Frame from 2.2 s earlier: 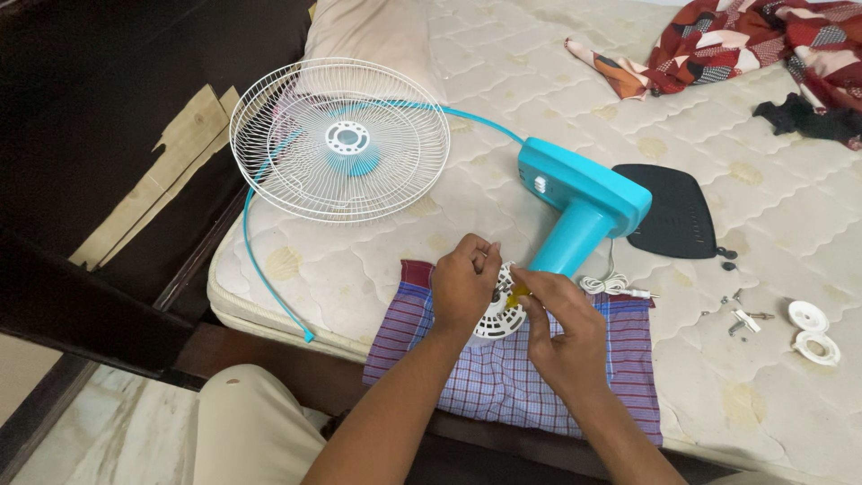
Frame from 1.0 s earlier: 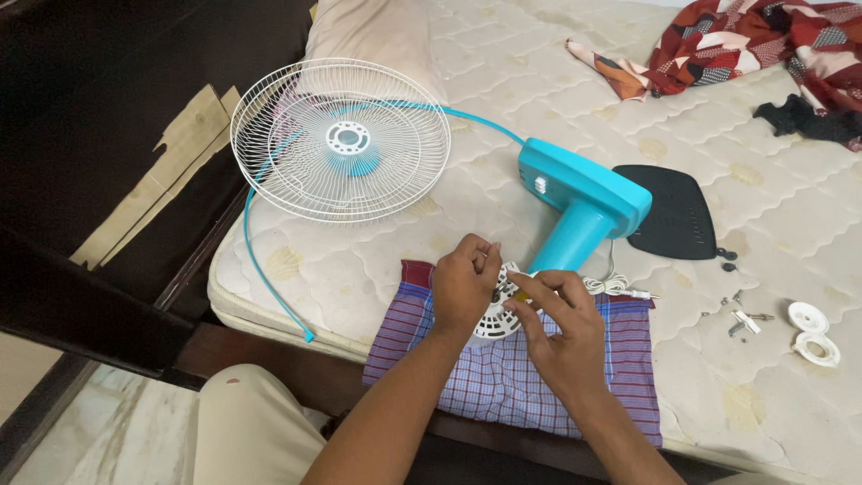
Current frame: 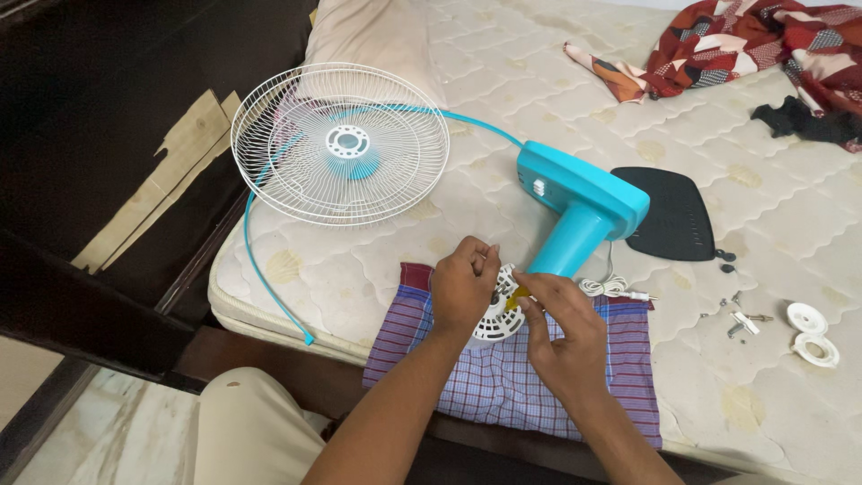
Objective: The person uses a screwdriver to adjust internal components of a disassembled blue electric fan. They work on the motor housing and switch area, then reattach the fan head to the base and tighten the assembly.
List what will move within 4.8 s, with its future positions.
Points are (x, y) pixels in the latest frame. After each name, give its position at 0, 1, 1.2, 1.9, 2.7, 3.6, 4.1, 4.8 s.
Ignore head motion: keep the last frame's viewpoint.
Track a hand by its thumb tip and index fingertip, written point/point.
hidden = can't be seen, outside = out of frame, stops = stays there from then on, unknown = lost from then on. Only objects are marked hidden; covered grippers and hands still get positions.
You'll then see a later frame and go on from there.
left hand: (497, 249)/(489, 260) (497, 249)/(489, 259) (497, 249)/(489, 259) (498, 250)/(488, 260) (498, 248)/(488, 258) (498, 247)/(488, 257) (496, 247)/(487, 256) (480, 237)/(491, 249)

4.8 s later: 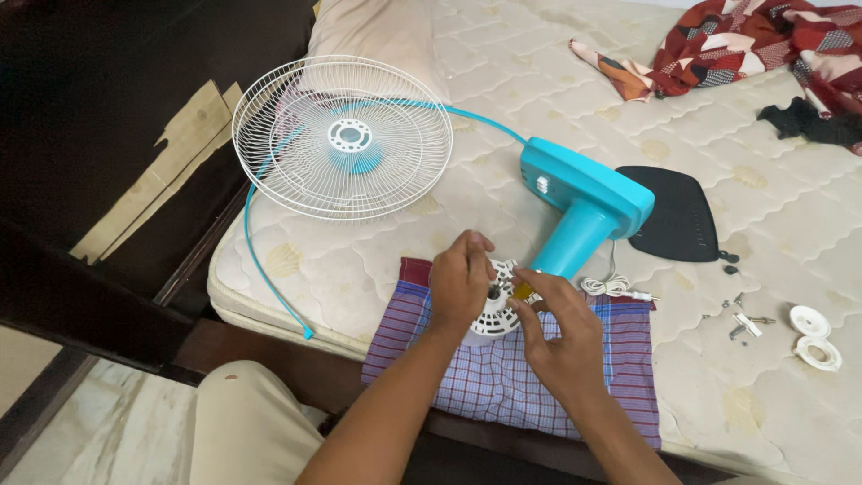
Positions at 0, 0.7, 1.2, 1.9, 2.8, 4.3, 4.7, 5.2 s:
yellow-handled screwdriver: (521, 291) (543, 287) (554, 280) (542, 285) (549, 280) (536, 288) stops
white motor housing of the blue fan: (494, 303) (513, 319) (510, 298) stops
left hand: (478, 236)/(490, 249) (526, 311)/(528, 291) (525, 279)/(520, 283) (523, 285)/(514, 286) (524, 280)/(513, 283) (517, 286)/(504, 291) stops
right hand: (512, 303)/(517, 269) (534, 296)/(540, 263) (543, 287)/(558, 252) (533, 293)/(548, 258) (540, 286)/(556, 245) (538, 295)/(540, 259) stops

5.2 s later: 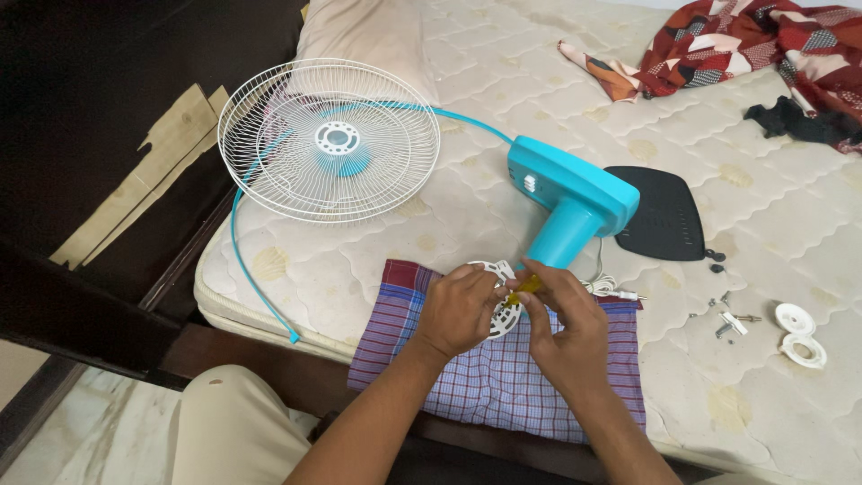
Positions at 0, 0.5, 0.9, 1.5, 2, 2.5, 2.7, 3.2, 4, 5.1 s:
yellow-handled screwdriver: (525, 287) (545, 300) (517, 321) (513, 321) (515, 321) (515, 320) (514, 320) (525, 310) (537, 281) (543, 286)
left hand: (505, 284)/(493, 291) (505, 286)/(493, 290) (506, 287)/(496, 290) (508, 288)/(497, 290) (510, 289)/(501, 291) (510, 292)/(501, 288) (509, 292)/(501, 288) (497, 271)/(493, 275) stops
right hand: (522, 296)/(522, 259) (528, 300)/(526, 290) (498, 325)/(503, 316) (501, 329)/(503, 311) (504, 327)/(505, 307) (505, 325)/(506, 309) (504, 325)/(502, 304) (507, 312)/(510, 293) (531, 281)/(533, 273) (544, 276)/(545, 283)

